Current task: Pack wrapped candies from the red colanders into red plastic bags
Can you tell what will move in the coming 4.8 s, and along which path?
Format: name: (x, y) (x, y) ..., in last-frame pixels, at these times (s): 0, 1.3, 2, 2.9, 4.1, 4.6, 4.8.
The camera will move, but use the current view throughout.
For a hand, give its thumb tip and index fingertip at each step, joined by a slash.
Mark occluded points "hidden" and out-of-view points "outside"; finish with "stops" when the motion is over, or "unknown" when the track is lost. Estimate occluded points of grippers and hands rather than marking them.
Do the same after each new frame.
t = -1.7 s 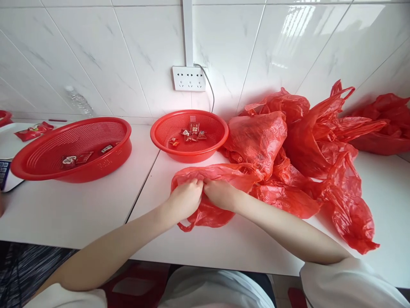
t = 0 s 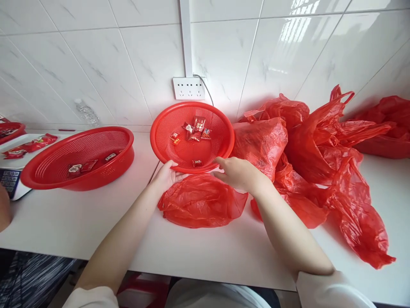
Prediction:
red plastic colander: (192, 137) (203, 120) (192, 118) (189, 122) (200, 122) (200, 118) (199, 118)
dark red candy packet with gold characters: (199, 125) (213, 144) (198, 192) stops
red candy packet with gold swirls: hidden hidden hidden (210, 153) (208, 185) stops
shiny red candy packet: hidden hidden hidden hidden (208, 161) (206, 149) (204, 152)
candy with white patterned label: (188, 128) (188, 128) (188, 128) (188, 128) (188, 128) (194, 142) (197, 147)
left hand: (179, 164)/(185, 160) (185, 174)/(189, 167) (182, 171)/(188, 165) stops
right hand: (214, 171)/(215, 164) (212, 150)/(216, 148) (203, 170)/(200, 168) (209, 156)/(206, 150) (209, 167)/(206, 159) (213, 148)/(209, 151) (209, 156)/(206, 155)

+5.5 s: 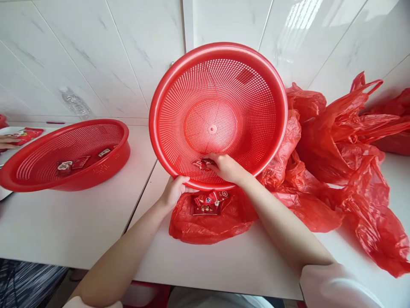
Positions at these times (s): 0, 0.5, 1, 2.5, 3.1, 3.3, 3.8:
red plastic colander: (217, 118) (200, 108) (203, 111) (217, 118) (203, 108) (207, 108) (208, 107)
candy with white patterned label: (208, 163) (216, 158) (215, 209) stops
small red and gold candy: hidden (201, 160) (201, 160) (205, 164) (213, 181) (210, 197) (210, 197)
left hand: (191, 176)/(196, 171) (183, 171)/(188, 167) (187, 172)/(193, 165) (192, 176)/(198, 170) (185, 171)/(191, 168) stops
right hand: (208, 165)/(202, 158) (215, 158)/(209, 153) (209, 161)/(207, 158) (207, 169)/(201, 164) (216, 163)/(211, 168) (216, 160)/(210, 158) (211, 166)/(209, 166)

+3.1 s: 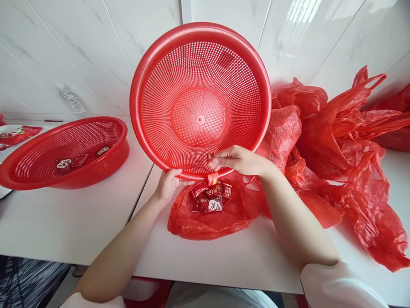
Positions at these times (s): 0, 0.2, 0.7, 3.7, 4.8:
red plastic colander: (201, 104) (204, 103) (206, 102) (34, 172) (34, 172)
red plastic bag: (212, 210) (212, 210) (212, 210) (212, 210) (223, 191)
small red and gold candy: (212, 178) (209, 195) (209, 195) (209, 195) hidden
left hand: (183, 169)/(190, 165) (184, 169)/(191, 165) (183, 169)/(189, 163) (171, 179)/(162, 185) unknown
right hand: (215, 160)/(210, 165) (215, 157)/(209, 156) (210, 163)/(208, 163) (212, 179)/(196, 174) (239, 153)/(232, 151)

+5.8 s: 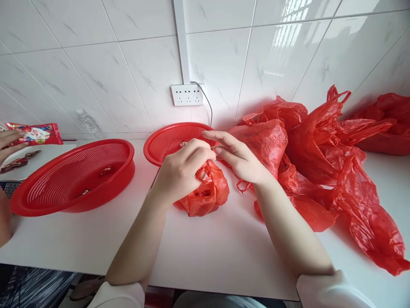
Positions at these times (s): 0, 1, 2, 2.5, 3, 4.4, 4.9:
red plastic bag: (204, 188) (226, 193) (347, 198) outside stops
red plastic bag: (366, 216) (366, 216) (366, 216) (366, 216) (365, 214) (200, 177) (208, 169)
left hand: (196, 160)/(210, 162) (170, 185)/(176, 176) (188, 183)/(187, 184) (188, 186)/(189, 187) (190, 189)/(192, 189) (200, 159)/(195, 169) (187, 153)/(184, 152)
right hand: (218, 150)/(205, 137) (272, 169)/(265, 166) unknown

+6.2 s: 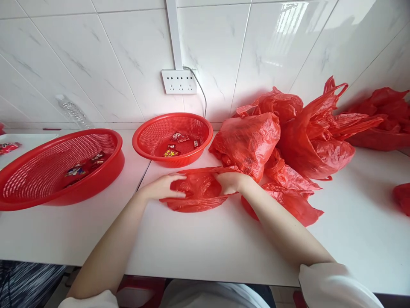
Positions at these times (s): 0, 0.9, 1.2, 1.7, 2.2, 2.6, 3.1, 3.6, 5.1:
red plastic colander: (172, 139) (173, 110) (180, 107) (182, 114) (177, 119) (186, 118) (180, 117) (188, 117) (195, 120)
red plastic bag: (197, 190) (188, 212) stops
red candy with gold print: hidden (182, 147) (196, 161) (194, 179) (190, 201) stops
red candy with white rectangular label: hidden hidden hidden hidden hidden (206, 162) (205, 167) (203, 203) hidden
red candy packet with black and white lettering: hidden hidden hidden (193, 153) (193, 153) (193, 153) (193, 153) (197, 159) (202, 205)
left hand: (181, 191)/(187, 177) (162, 165)/(165, 161) (167, 168)/(170, 165) (170, 169)/(171, 168) (167, 167)/(168, 167) (168, 170)/(169, 168) (165, 167)/(168, 163) (170, 171)/(171, 167) (172, 172)/(173, 169)
right hand: (222, 194)/(217, 185) (212, 181)/(221, 183) (202, 168)/(203, 164) (201, 177)/(192, 175) (204, 181)/(197, 184) (205, 180)/(197, 167) (204, 164)/(202, 167) (203, 167)/(200, 157) (204, 168)/(199, 158)

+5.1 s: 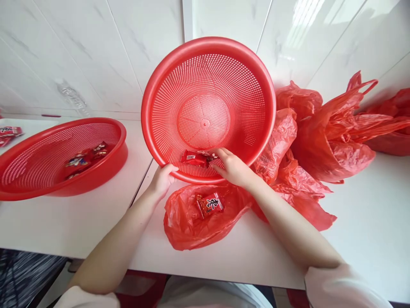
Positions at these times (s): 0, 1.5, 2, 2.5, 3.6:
red plastic colander: (208, 111) (214, 106) (204, 103) hidden (203, 108)
candy with white fan-shaped label: (213, 157) (198, 211) stops
red candy packet with yellow lettering: (195, 158) (195, 158) (195, 158) (202, 162) (214, 195)
right hand: (213, 165)/(208, 154) (213, 168)/(210, 155) (218, 157)/(213, 159) (205, 175)/(203, 159) (213, 163)/(207, 163)

